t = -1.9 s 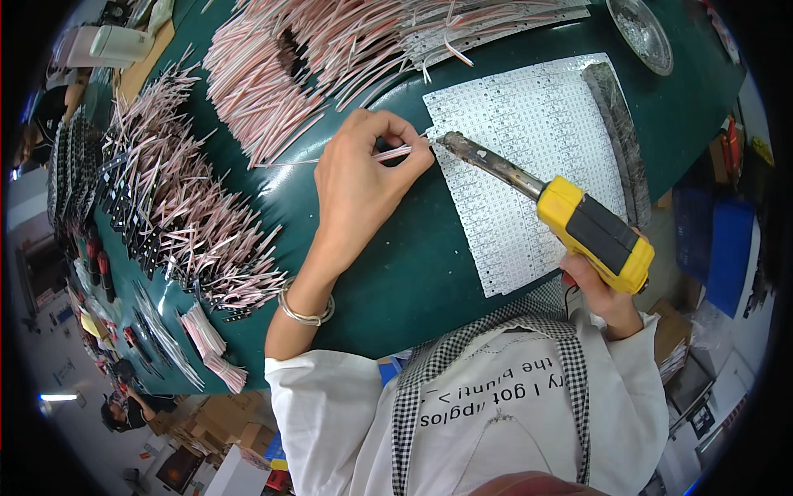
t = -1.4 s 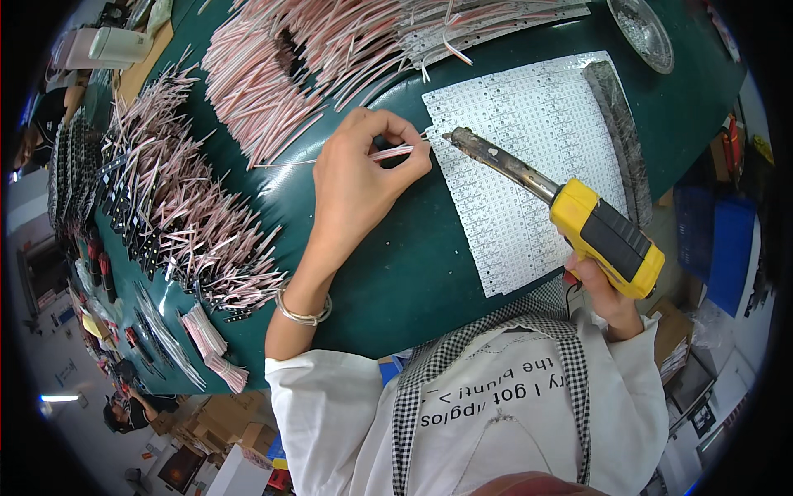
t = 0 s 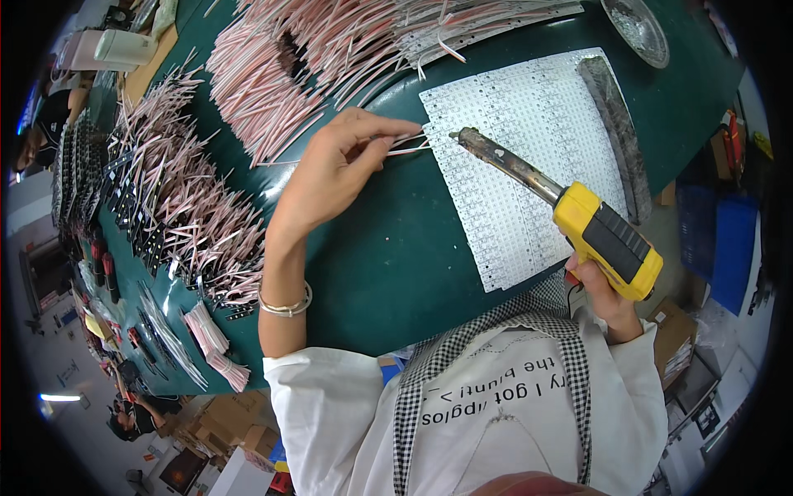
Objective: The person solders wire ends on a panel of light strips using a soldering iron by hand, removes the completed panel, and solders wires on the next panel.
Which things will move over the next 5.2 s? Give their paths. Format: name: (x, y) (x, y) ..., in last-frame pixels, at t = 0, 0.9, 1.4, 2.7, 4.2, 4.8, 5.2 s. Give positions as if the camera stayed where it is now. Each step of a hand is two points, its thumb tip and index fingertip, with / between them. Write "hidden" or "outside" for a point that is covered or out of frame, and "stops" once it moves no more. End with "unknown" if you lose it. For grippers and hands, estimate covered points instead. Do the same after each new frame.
yellow soldering gun: (576, 213) (567, 217) (572, 218) (579, 224) (569, 237) (580, 233) (594, 216)
small bunch of pink-white wires: (374, 151) (396, 164) (396, 164) (391, 171) (404, 178) (406, 177) (395, 170)
left hand: (390, 140)/(405, 131) (425, 158)/(410, 156) (424, 160)/(410, 157) (409, 166)/(415, 155) (427, 174)/(413, 174) (431, 172)/(415, 173) (363, 168)/(353, 150)
right hand: (563, 270)/(577, 225) (555, 272)/(568, 227) (560, 273)/(572, 229) (566, 279)/(577, 236) (555, 289)/(570, 247) (566, 285)/(574, 253) (594, 262)/(583, 228)

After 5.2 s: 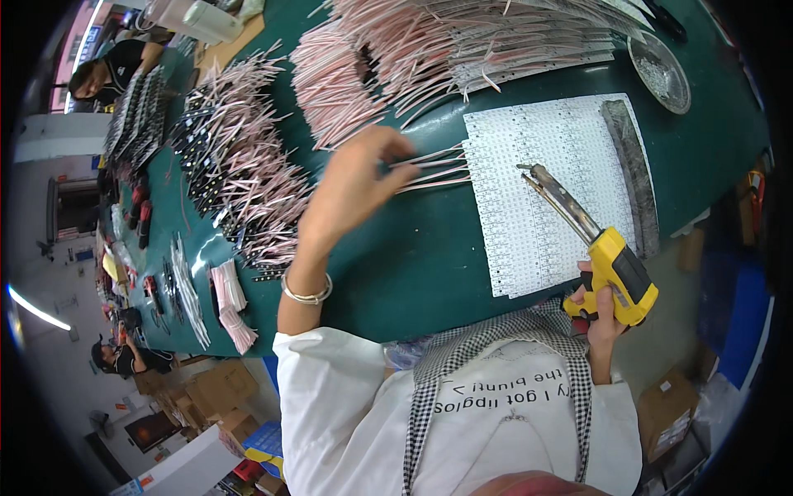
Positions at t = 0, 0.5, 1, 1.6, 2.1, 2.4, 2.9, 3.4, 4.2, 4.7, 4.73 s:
yellow soldering gun: (603, 247) (579, 248) (573, 249) (569, 249) (566, 251) (568, 251) (571, 253) stops
thick bundle of pink-white wires: (341, 122) (339, 100) (340, 107) (338, 111) (339, 124) (323, 140) (341, 186) (358, 175) (350, 208) (366, 126) (368, 123)
left hand: (405, 170)/(399, 154) (348, 125)/(342, 100) (349, 141)/(337, 113) (344, 136)/(335, 113) (351, 137)/(331, 125) (327, 118)/(324, 117) (335, 140)/(314, 122) (390, 164)/(360, 136) (355, 165)/(340, 145) (388, 119)/(370, 119) (393, 120)/(372, 119)
right hand: (598, 289)/(593, 258) (578, 292)/(571, 265) (568, 294)/(569, 267) (563, 293)/(566, 267) (562, 294)/(565, 269) (562, 294)/(565, 271) (564, 295)/(565, 272) (563, 297)/(565, 272) (565, 301)/(568, 271) stops

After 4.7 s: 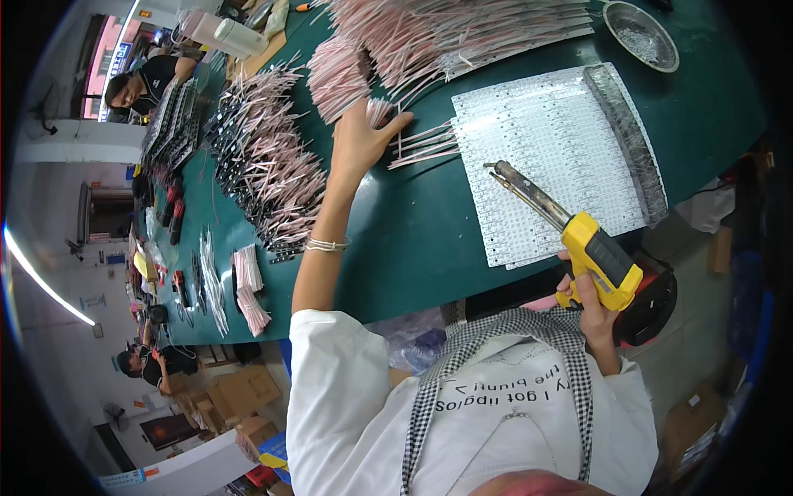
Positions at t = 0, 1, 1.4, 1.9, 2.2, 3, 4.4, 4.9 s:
yellow soldering gun: (579, 231) (596, 225) (575, 222) (582, 231) (575, 234) (571, 232) (587, 247) (581, 249)
thick bundle of pink-white wires: (375, 117) (440, 153) (439, 155) (440, 156) (438, 157) (437, 157) (440, 166) (442, 170)
left hand: (399, 114)/(381, 115) (458, 164)/(444, 166) (458, 164)/(443, 169) (458, 165)/(443, 170) (458, 170)/(445, 173) (457, 170)/(444, 173) (455, 179)/(440, 173) (455, 183)/(440, 172)
right hand: (575, 279)/(571, 249) (592, 274)/(596, 239) (572, 269)/(576, 234) (572, 281)/(579, 250) (564, 283)/(574, 250) (567, 276)/(574, 244) (572, 295)/(585, 264) (566, 297)/(578, 269)

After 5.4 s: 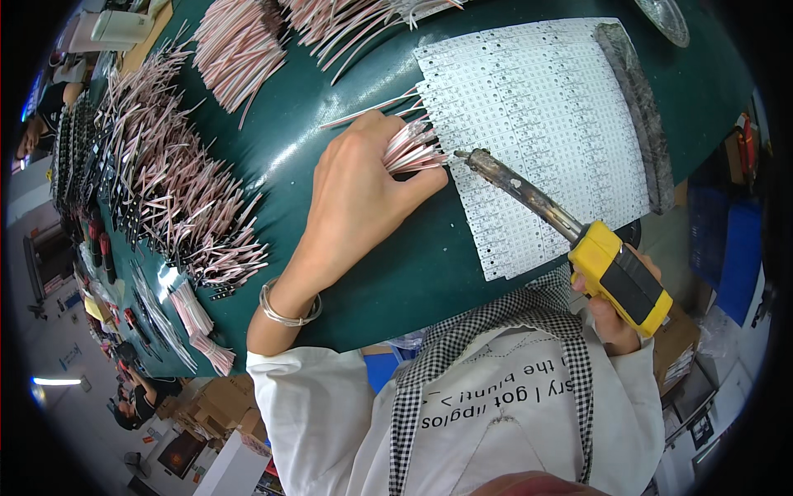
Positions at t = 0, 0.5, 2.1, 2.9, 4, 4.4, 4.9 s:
yellow soldering gun: (591, 246) (589, 247) (599, 254) (595, 259) (609, 254) (641, 228) (608, 245)
thick bundle of pink-white wires: (403, 150) (405, 156) (403, 163) (412, 163) (403, 167) (325, 146) (413, 170)
left hand: (426, 169)/(403, 153) (430, 177)/(407, 156) (429, 179)/(416, 171) (438, 187)/(412, 168) (423, 180)/(412, 170) (351, 148)/(358, 142) (441, 183)/(412, 190)
right hand: (570, 302)/(583, 265) (573, 302)/(583, 267) (577, 309)/(588, 278) (569, 313)/(584, 272) (584, 307)/(597, 274) (627, 290)/(628, 263) (593, 302)/(603, 261)

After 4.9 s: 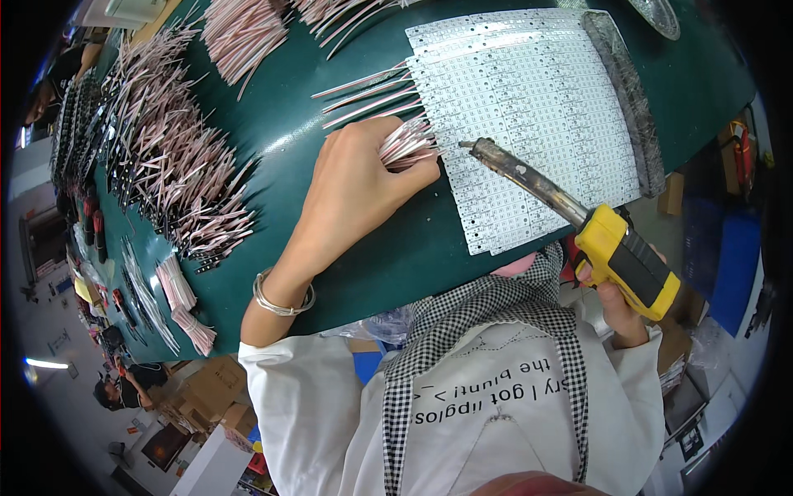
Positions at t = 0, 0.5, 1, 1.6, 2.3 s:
yellow soldering gun: (597, 231) (584, 232) (596, 241) (586, 245) (602, 252)
left hand: (427, 159)/(399, 165) (429, 163)/(395, 170) (429, 166)/(400, 169) (425, 171)/(401, 170) (422, 170)/(414, 159)
right hand: (583, 289)/(593, 247) (573, 292)/(581, 253) (578, 298)/(586, 262) (572, 302)/(582, 261) (580, 303)/(590, 274)

